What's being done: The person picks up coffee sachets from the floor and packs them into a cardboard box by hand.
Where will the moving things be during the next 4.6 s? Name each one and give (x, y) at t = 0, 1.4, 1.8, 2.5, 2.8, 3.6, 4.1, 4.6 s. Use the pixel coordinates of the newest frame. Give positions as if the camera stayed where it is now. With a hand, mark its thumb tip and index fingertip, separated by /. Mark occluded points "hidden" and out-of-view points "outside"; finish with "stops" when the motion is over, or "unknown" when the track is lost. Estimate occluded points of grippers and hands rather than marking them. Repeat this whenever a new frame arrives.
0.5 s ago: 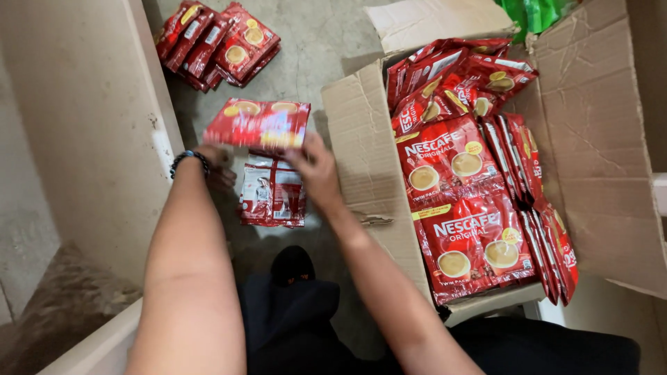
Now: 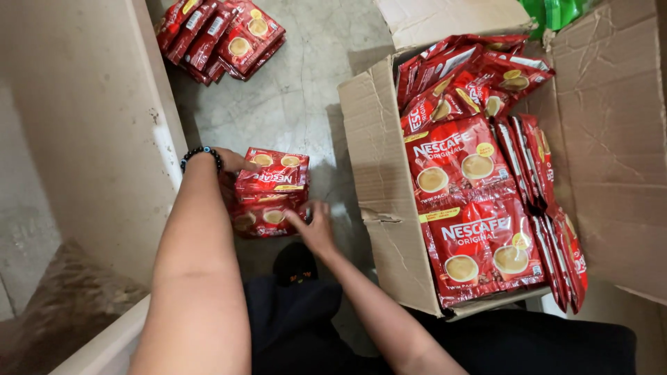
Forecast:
bunch of red Nescafe sachets: (271, 190) (228, 115) (431, 62) (521, 68) (508, 88) stops
bunch of red Nescafe sachets: (250, 40) (250, 40) (250, 40) (250, 40) (250, 40) (250, 40) (250, 40) (279, 113)
left hand: (265, 165)/(248, 176) (234, 55)/(210, 42) outside (533, 53)/(502, 11) (531, 62)/outside outside (228, 74)/(229, 78) (265, 146)/(269, 143)
right hand: (286, 217)/(300, 209) (242, 142)/(242, 118) (655, 64)/(613, 15) outside (657, 48)/outside (450, 38)/outside (267, 90)/(263, 73) (304, 97)/(333, 73)

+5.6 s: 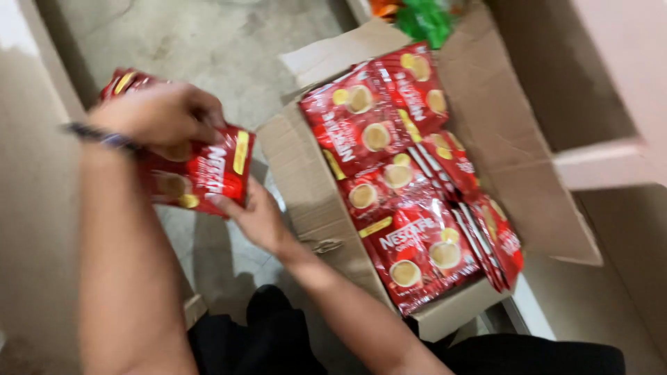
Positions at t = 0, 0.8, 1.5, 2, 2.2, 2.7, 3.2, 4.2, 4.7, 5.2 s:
bunch of red Nescafe sachets: (198, 169) (478, 95) (416, 120) (402, 142) (402, 142) (402, 142) (402, 142) (402, 142) (402, 142) hidden
bunch of red Nescafe sachets: (127, 83) (127, 83) (127, 83) (127, 83) (127, 83) (160, 157) (245, 192) (223, 227) (261, 185) (423, 151)
left hand: (202, 149)/(216, 133) (458, 101)/(442, 57) (361, 140)/(344, 112) (167, 148)/(163, 150) (131, 153)/(141, 158) (182, 195)/(172, 189) (216, 226)/(221, 227) (210, 209)/(187, 212) (199, 215)/(182, 196) (398, 158)/(367, 108)
right hand: (217, 198)/(221, 172) (530, 139)/(556, 105) (422, 168)/(450, 125) (232, 207)/(227, 178) (194, 187)/(190, 173) (237, 184)/(239, 177) (259, 182)/(283, 170) (249, 232)/(241, 230) (352, 271)/(355, 199) (472, 260)/(504, 191)

